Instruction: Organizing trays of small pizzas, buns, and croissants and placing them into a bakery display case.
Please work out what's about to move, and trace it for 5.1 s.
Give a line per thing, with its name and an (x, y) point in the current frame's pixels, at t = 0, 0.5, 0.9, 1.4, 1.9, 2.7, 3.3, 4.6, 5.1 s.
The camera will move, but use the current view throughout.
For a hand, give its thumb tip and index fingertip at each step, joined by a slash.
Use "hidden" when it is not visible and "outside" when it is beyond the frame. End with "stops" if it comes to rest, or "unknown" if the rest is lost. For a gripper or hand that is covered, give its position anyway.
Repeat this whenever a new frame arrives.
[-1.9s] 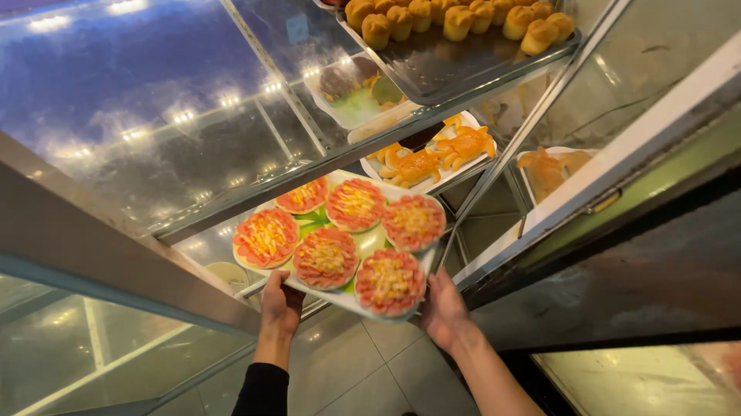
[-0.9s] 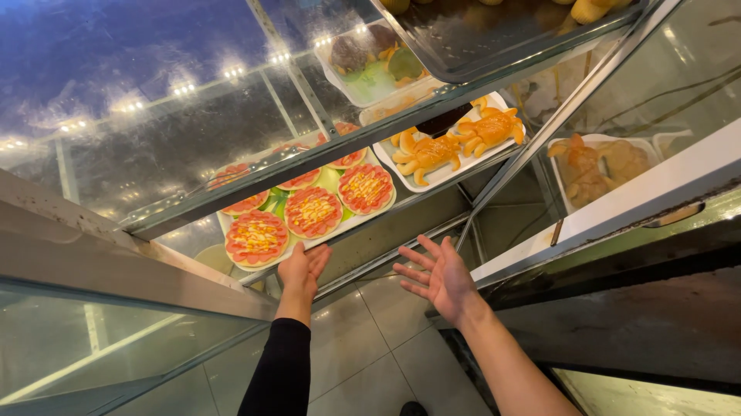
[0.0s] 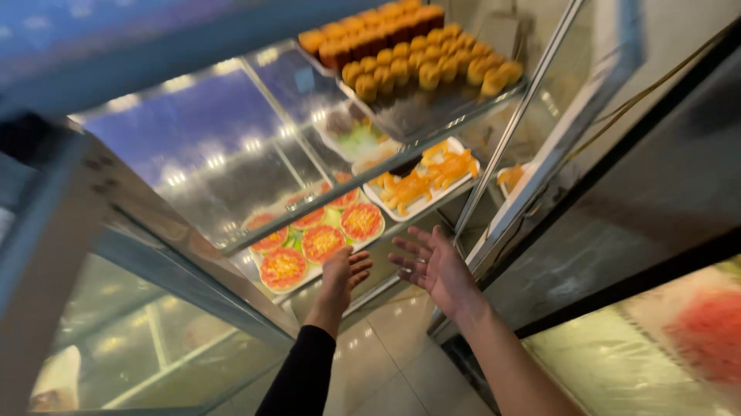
white-framed glass cabinet door: (145, 306) (145, 306) (238, 320) (251, 324) (280, 250) (254, 111) (207, 39) hidden hidden
white-framed glass cabinet door: (544, 144) (544, 144) (544, 144) (544, 144) (459, 234) (442, 119) (374, 37) hidden hidden
fogged glass sliding fridge door: (648, 341) (648, 341) (648, 341) (648, 341) (648, 341) (648, 341) (648, 341) outside outside
left hand: (347, 247)/(354, 248) (345, 189)/(346, 177) (182, 210)/(163, 195) (265, 230)/(223, 213) (380, 131)/(374, 111) (422, 64)/(431, 26) (451, 66)/(452, 14) (622, 157)/(604, 111) outside
right hand: (440, 226)/(411, 230) (401, 218)/(378, 222) (353, 210)/(332, 206) (381, 166)/(365, 164) (469, 157)/(513, 150) (468, 105)/(519, 95) (477, 125)/(492, 120) outside outside

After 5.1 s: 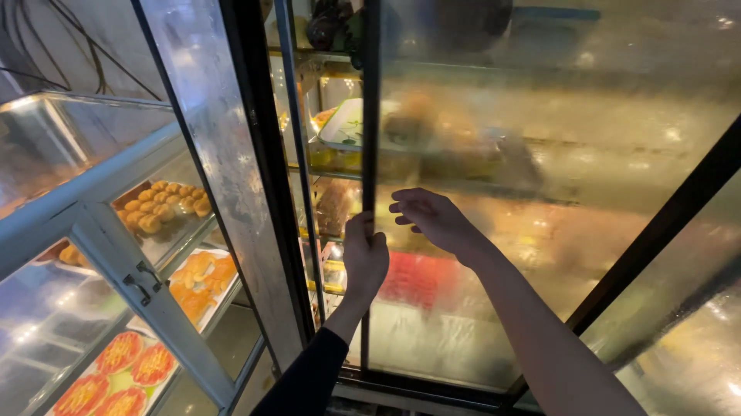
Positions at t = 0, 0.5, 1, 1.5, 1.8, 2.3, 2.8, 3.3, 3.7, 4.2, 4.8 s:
fogged glass sliding fridge door: (509, 196) (629, 212) (538, 208) (555, 184) (587, 180) (621, 175) (643, 175) (713, 207) (673, 220) (673, 220) hidden
green-rimmed tray with two buns: (376, 127) (435, 133) (331, 182) (332, 251) (343, 388) outside outside outside outside outside hidden
left hand: (377, 232)/(364, 212) (443, 145)/(447, 152) (336, 198)/(345, 202) (309, 298)/(324, 280) outside outside outside outside outside outside unknown
right hand: (408, 206)/(396, 199) (521, 224)/(528, 227) (437, 252)/(449, 255) (418, 246)/(402, 224) (439, 236)/(429, 200) (460, 213)/(434, 190) (429, 217)/(409, 189) (475, 219)/(455, 195) (579, 281)/(537, 306) outside unknown

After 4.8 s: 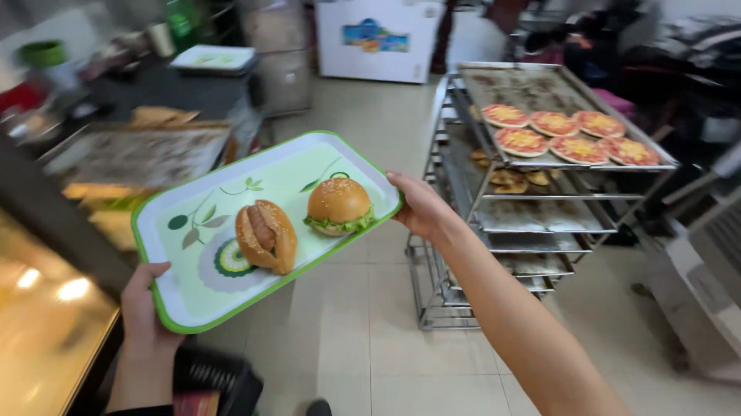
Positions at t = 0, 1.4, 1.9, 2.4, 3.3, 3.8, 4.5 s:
green-rimmed tray with two buns: (266, 228) (196, 100) (69, 135) (34, 235) outside outside outside
left hand: (163, 265)/(185, 247) (182, 137)/(184, 137) (105, 152)/(88, 164) outside/(2, 281) outside outside outside/(8, 338)
right hand: (390, 174)/(375, 172) (261, 94)/(248, 101) (123, 140)/(114, 143) (63, 192)/(58, 207) (0, 290)/(11, 301) outside outside/(4, 299)

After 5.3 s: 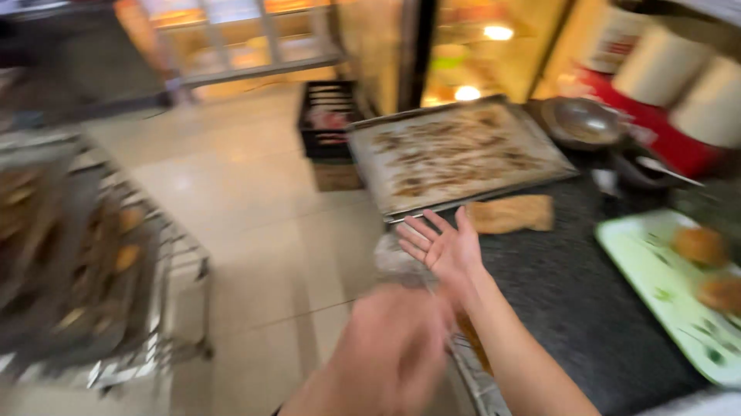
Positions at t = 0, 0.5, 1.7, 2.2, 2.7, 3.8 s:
metal baking sheet for croissants: hidden outside outside outside outside (253, 177)
golden croissant: hidden hidden hidden (52, 362) outside (311, 174)
golden croissant: hidden hidden hidden outside outside (249, 156)
golden croissant: hidden hidden hidden (33, 314) (33, 407) (345, 148)
right hand: (464, 209)/(421, 211) (283, 282)/(252, 299) (123, 322)/(128, 326) (120, 341)/(126, 335) outside (367, 194)/(362, 201)

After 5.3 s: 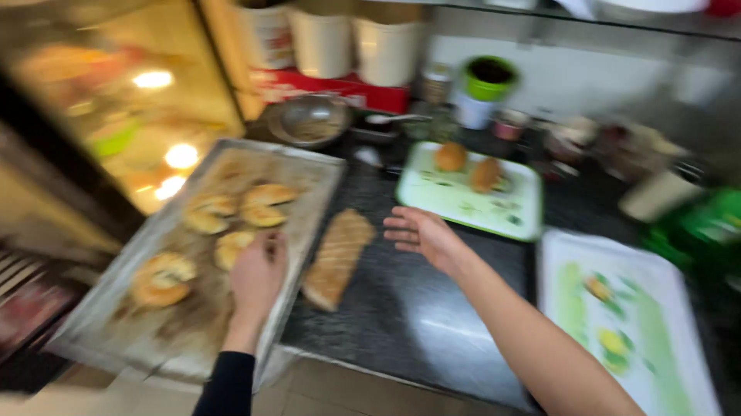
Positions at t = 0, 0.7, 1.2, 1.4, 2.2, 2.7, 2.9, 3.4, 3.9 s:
white tray with fruit print: (619, 329) (590, 324) (572, 314) (569, 317) (466, 294) (440, 302) (429, 314) (296, 169) (296, 169)
left hand: (285, 240)/(280, 242) (539, 345)/(522, 335) (532, 328)/(519, 330) (521, 326)/(510, 315) (404, 342)/(387, 337) (349, 318)/(322, 308) (344, 320)/(322, 311) (276, 297)/(270, 290) (213, 215)/(212, 216)
right hand: (408, 212)/(395, 213) (694, 389)/(685, 382) (651, 354)/(645, 355) (645, 334)/(634, 334) (521, 291)/(511, 271) (501, 284)/(504, 282) (483, 278)/(493, 269) (378, 252)/(371, 249) (291, 208)/(291, 224)

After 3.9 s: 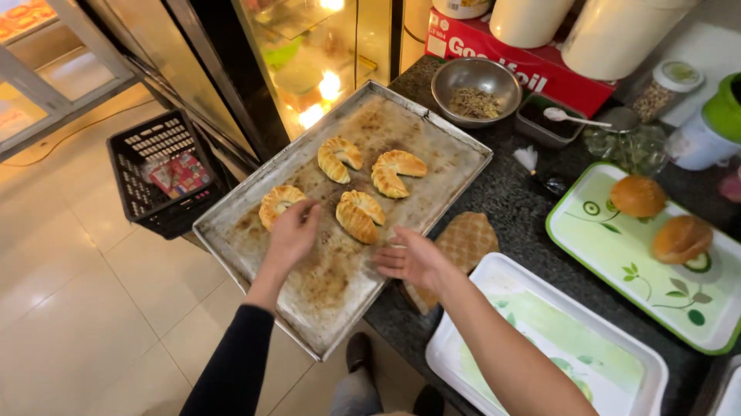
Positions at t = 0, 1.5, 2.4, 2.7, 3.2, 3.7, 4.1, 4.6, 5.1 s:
golden croissant: (360, 215) (439, 252) (461, 256) stops
golden croissant: (281, 206) (281, 206) (281, 198) (308, 188) (486, 273) (495, 309) (498, 286) stops
golden croissant: (396, 172) (396, 172) (396, 172) (396, 172) (396, 172) (396, 172) (396, 172) (362, 150) (395, 163)
left hand: (319, 208)/(316, 204) (411, 248)/(410, 243) (285, 176)/(285, 172) (297, 175)/(295, 171) (457, 278)/(457, 270) (466, 314)/(462, 306) (395, 196)/(402, 199) (363, 125)/(363, 122) (379, 138)/(379, 143)
right hand: (398, 226)/(388, 238) (474, 239)/(472, 244) (305, 215)/(296, 222) (341, 197)/(333, 198) (526, 267)/(514, 265) (535, 300)/(529, 301) (488, 208)/(479, 205) (372, 164)/(360, 173) (424, 174)/(419, 175)

